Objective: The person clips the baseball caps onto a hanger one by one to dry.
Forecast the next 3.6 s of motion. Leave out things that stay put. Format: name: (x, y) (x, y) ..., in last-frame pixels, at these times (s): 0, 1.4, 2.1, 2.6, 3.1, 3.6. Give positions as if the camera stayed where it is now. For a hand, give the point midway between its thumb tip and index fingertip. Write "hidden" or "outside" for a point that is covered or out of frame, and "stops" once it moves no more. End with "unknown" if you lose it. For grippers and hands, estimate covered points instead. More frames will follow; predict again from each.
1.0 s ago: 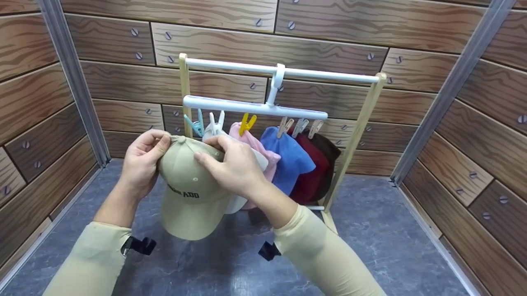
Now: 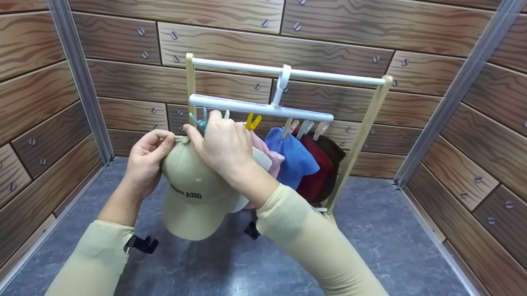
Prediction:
beige baseball cap: (196, 187) (197, 188) (202, 186) (205, 185) (204, 184) (208, 185)
teal clothespin: (198, 123) (196, 130) (198, 132) (199, 134) (198, 131) (202, 140)
right hand: (209, 133) (213, 127) (216, 130) (215, 132) (210, 132) (232, 143)

